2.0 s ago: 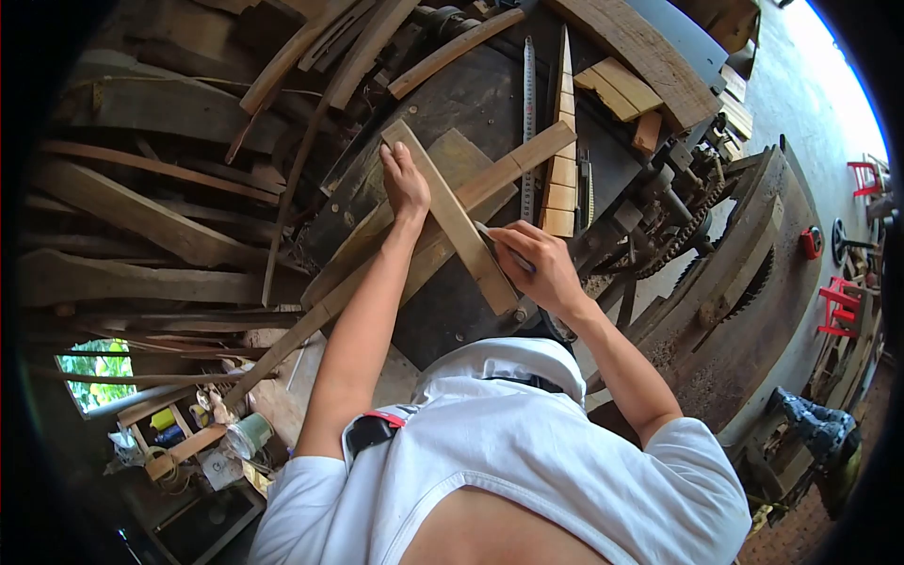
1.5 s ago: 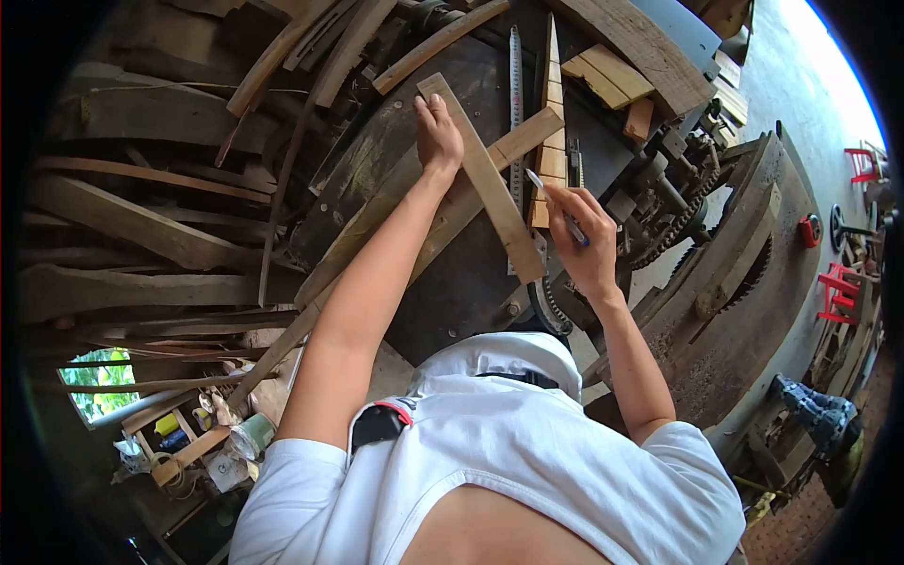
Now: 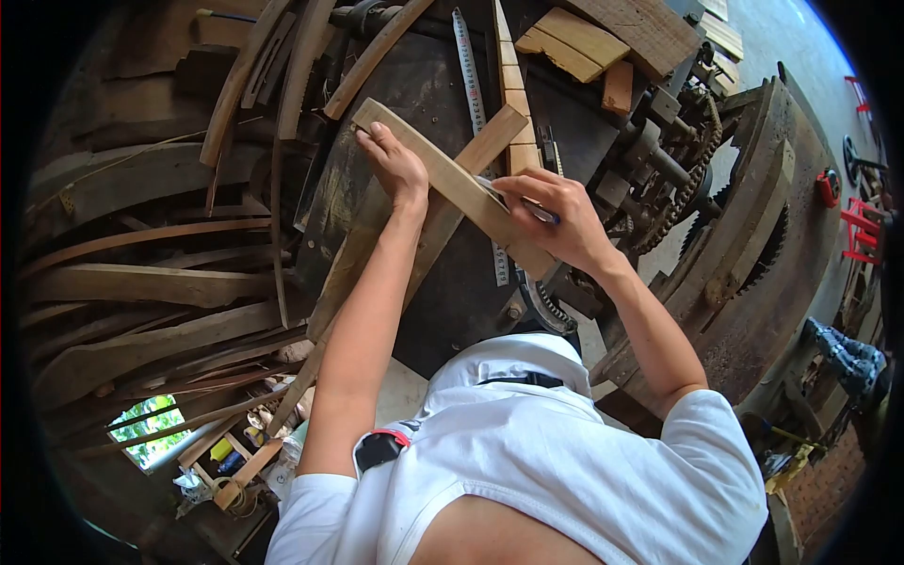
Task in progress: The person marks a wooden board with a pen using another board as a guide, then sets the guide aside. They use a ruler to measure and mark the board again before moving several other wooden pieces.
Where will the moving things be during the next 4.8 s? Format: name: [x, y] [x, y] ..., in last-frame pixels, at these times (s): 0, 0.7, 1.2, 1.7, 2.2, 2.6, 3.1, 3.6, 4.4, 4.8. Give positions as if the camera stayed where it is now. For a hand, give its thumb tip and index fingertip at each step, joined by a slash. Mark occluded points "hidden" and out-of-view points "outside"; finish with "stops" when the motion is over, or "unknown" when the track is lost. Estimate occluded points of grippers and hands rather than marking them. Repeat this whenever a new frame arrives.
short straight wooden board: [453, 186] [456, 183] [432, 186] [560, 39] [564, 17] [578, 32] stops
white and blue pen: [517, 201] [518, 204] [504, 206] [633, 113] [616, 37] [558, 93] [550, 201] [542, 272] [463, 239] [460, 249]
long curved wooden strip: [425, 237] [425, 237] [425, 237] [425, 237] [389, 249] [395, 239] [393, 203] [392, 187] [418, 188] [421, 185]
right hand: [511, 206]/[496, 184] [512, 210]/[495, 189] [486, 263]/[492, 216] [589, 115]/[609, 89] [582, 75]/[596, 37] [541, 153]/[537, 109] [526, 267]/[518, 233] [520, 323]/[512, 302] [444, 309]/[444, 259] [458, 287]/[463, 240]

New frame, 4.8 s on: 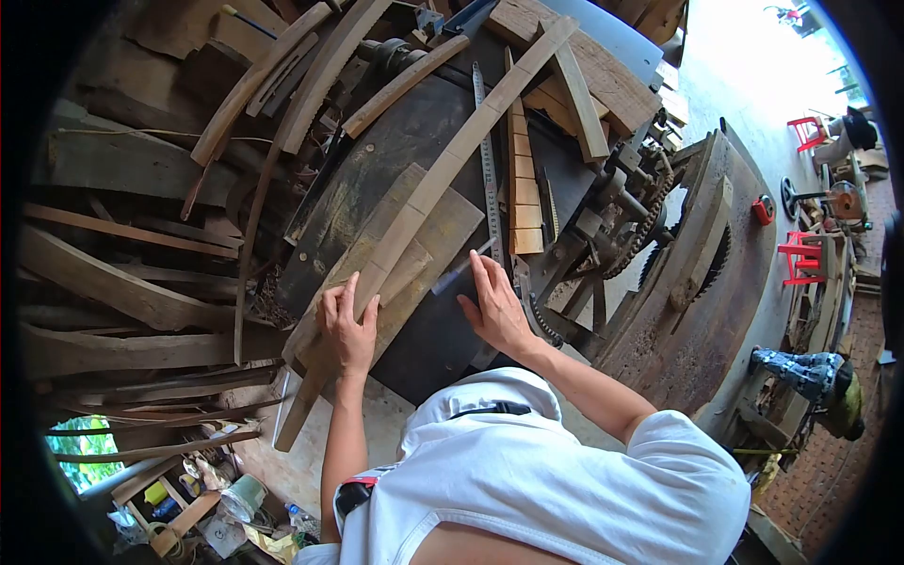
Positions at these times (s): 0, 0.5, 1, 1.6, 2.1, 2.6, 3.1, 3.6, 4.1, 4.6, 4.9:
white and blue pen: [460, 268] [455, 262] [455, 262] [455, 262] [455, 262] [455, 262] [455, 262] [455, 285] [590, 144] [586, 141] [545, 195]
long curved wooden strip: [407, 222] [403, 230] [397, 237] [393, 240] [381, 251] [376, 257] [373, 263] [378, 255] [385, 247] stops
tapered wooden piece with cross lines: [523, 167] [523, 167] [523, 167] [527, 155] [529, 147] stops
left hand: [376, 298]/[355, 271] [362, 321]/[360, 294] [345, 347]/[322, 329] [340, 354]/[314, 335] [331, 357]/[309, 341] stops
right hand: [463, 300]/[476, 251] [486, 255]/[485, 223] [541, 177]/[542, 159] [538, 198]/[543, 182] [524, 215]/[549, 187] [527, 231]/[539, 207] [492, 272]/[497, 264] [457, 295]/[447, 288] [574, 158]/[600, 139] [576, 157]/[601, 129] [533, 205]/[552, 189]

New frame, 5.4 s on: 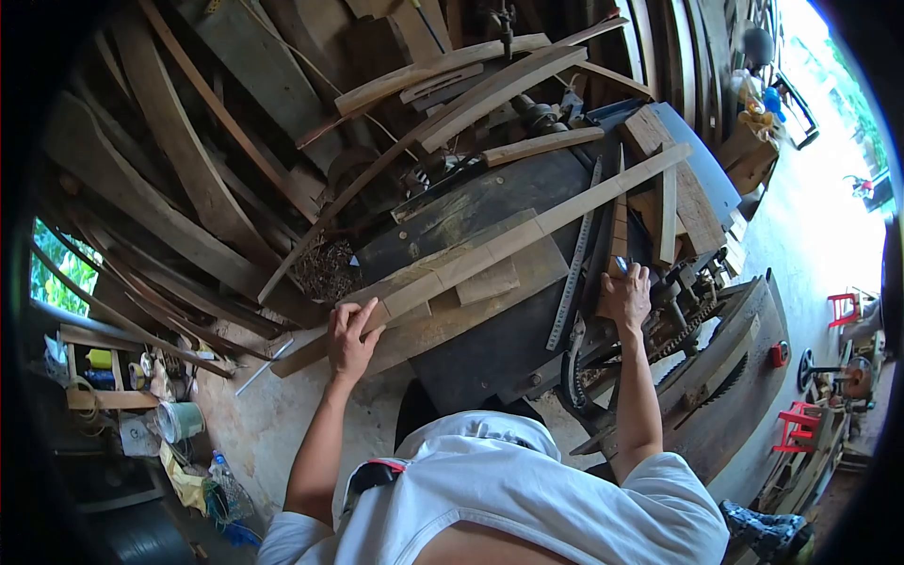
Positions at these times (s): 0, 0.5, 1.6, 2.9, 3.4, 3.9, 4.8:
white and blue pen: [621, 266] [585, 282] [532, 301] [526, 291] [532, 310] [555, 386] [560, 313]
long curved wooden strip: [480, 257] [463, 194] [484, 188] stops
long thin curved wooden strip: [395, 150] [395, 150] [395, 150] [372, 120] [475, 230] [543, 259] [457, 299]
left hand: [380, 330]/[375, 299] [404, 234]/[400, 208] [365, 179]/[360, 160] [338, 180]/[339, 186] [451, 279]/[448, 270] [544, 272]/[538, 241] [356, 346]/[338, 318]
right hand: [604, 277]/[628, 269] [572, 287]/[595, 267] [517, 308]/[545, 282] [513, 297]/[542, 279] [517, 317]/[535, 298] [548, 392]/[556, 378] [552, 326]/[563, 326]

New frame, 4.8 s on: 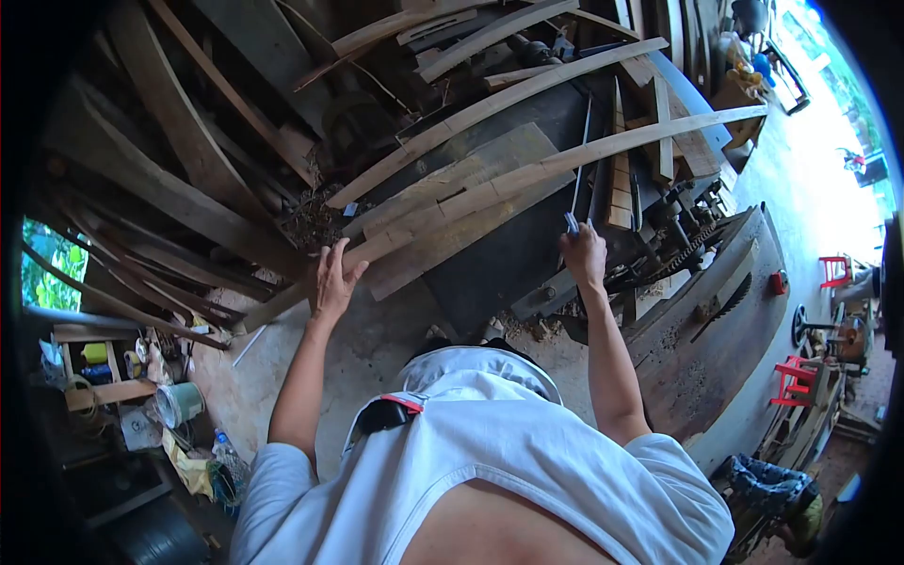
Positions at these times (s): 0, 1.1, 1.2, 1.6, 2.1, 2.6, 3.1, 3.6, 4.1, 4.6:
short straight wooden board: [664, 127] [664, 127] [664, 127] [664, 127] [664, 127] [664, 127] [662, 135] [643, 168] [415, 249] [428, 238]
white and blue pen: [571, 225] [365, 286] [367, 291] [384, 310] [535, 208] [640, 141] [649, 179] [657, 227] [476, 292] [474, 293]
long thin curved wooden strip: [473, 201] [375, 215] [375, 215] [375, 215] [499, 169] [568, 149] [570, 136] [540, 153] [482, 176] [488, 158]
steel ruler: [581, 162] [447, 218] [427, 222] [456, 270] [522, 140] [530, 134] stops
left hand: [367, 262]/[346, 236] [330, 315]/[326, 291] [319, 307]/[327, 290] [313, 303]/[333, 302] [298, 276]/[287, 254] [357, 275]/[340, 254] [384, 254]/[357, 235] [381, 267]/[360, 253] [362, 270]/[342, 257] [356, 246]/[350, 236]
right hand: [564, 234]/[574, 235] [337, 295]/[342, 305] [342, 298]/[345, 302] [399, 307]/[370, 280] [504, 153]/[481, 137] [635, 148]/[645, 132] [649, 177]/[667, 177] [630, 233]/[637, 218] [459, 319]/[466, 282] [448, 313]/[466, 282]

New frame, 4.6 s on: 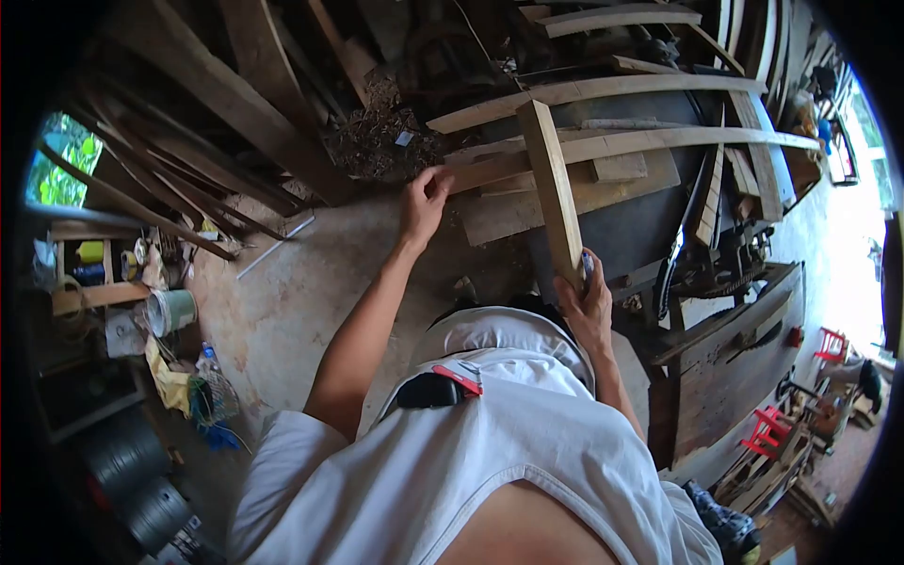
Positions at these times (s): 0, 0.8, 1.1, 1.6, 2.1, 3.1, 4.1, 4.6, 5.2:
short straight wooden board: [555, 195] [490, 186] [499, 192] [502, 190] [503, 188] [489, 206] stops
white and blue pen: [588, 266] [524, 261] [528, 262] [537, 262] [538, 260] [564, 186] [534, 193] [544, 217] [588, 222]
long thin curved wooden strip: [636, 140] [669, 144] stops
left hand: [460, 179]/[452, 166] [472, 151]/[465, 145] [493, 138]/[466, 127] [501, 129]/[451, 115] [484, 122]/[444, 119] [477, 123]/[443, 117] [476, 125]/[446, 115] [476, 126]/[446, 116] [478, 111]/[450, 108]
right hand: [557, 280]/[579, 252] [515, 284]/[537, 237] [513, 282]/[531, 244] [526, 277]/[531, 245] [530, 275]/[534, 248] [556, 173]/[544, 172] [526, 184]/[521, 167] [532, 208]/[527, 192] [579, 216]/[576, 198]

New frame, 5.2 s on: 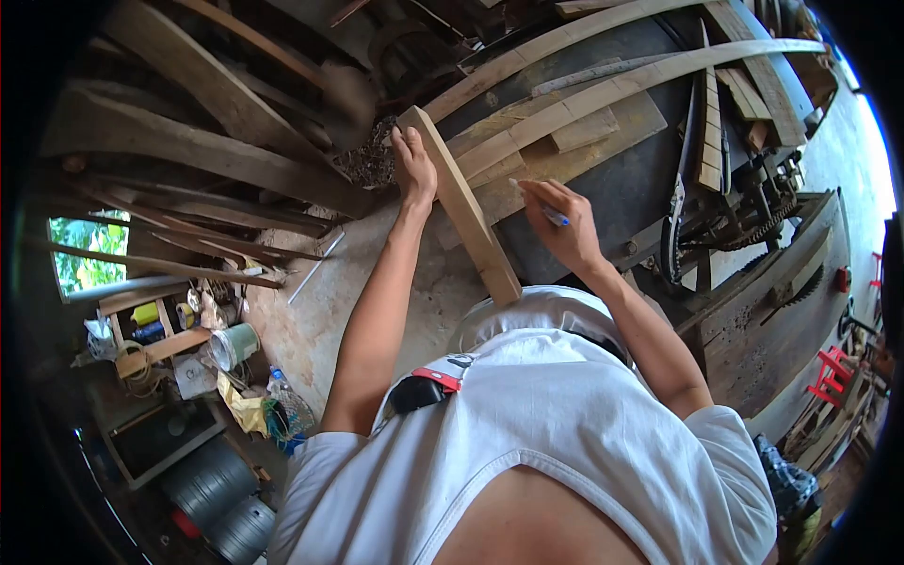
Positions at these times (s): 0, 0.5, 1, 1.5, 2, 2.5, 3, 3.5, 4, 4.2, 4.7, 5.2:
short straight wooden board: [463, 208] [502, 165] [499, 166] [501, 167] [501, 168] [501, 165] [502, 165] [501, 165] [503, 166] [544, 141] stops
white and blue pen: [542, 206] [596, 198] [558, 176] [554, 175] [544, 158] [566, 176] [553, 175] [548, 165] [589, 191] [628, 163] [623, 145] [605, 130]
left hand: [408, 124]/[393, 124] [457, 81]/[435, 79] [453, 84]/[428, 81] [457, 83]/[432, 85] [454, 85]/[430, 82] [460, 83]/[433, 85] [459, 84]/[432, 85] [456, 84]/[431, 86] [458, 80]/[434, 82] [507, 52]/[480, 51] stops
right hand: [531, 202]/[523, 184] [583, 187]/[579, 172] [547, 170]/[537, 148] [541, 168]/[534, 151] [533, 155]/[524, 137] [551, 171]/[543, 151] [538, 166]/[529, 146] [536, 155]/[525, 139] [578, 183]/[567, 163] [618, 153]/[611, 131] [611, 139]/[604, 118] [595, 123]/[586, 104]

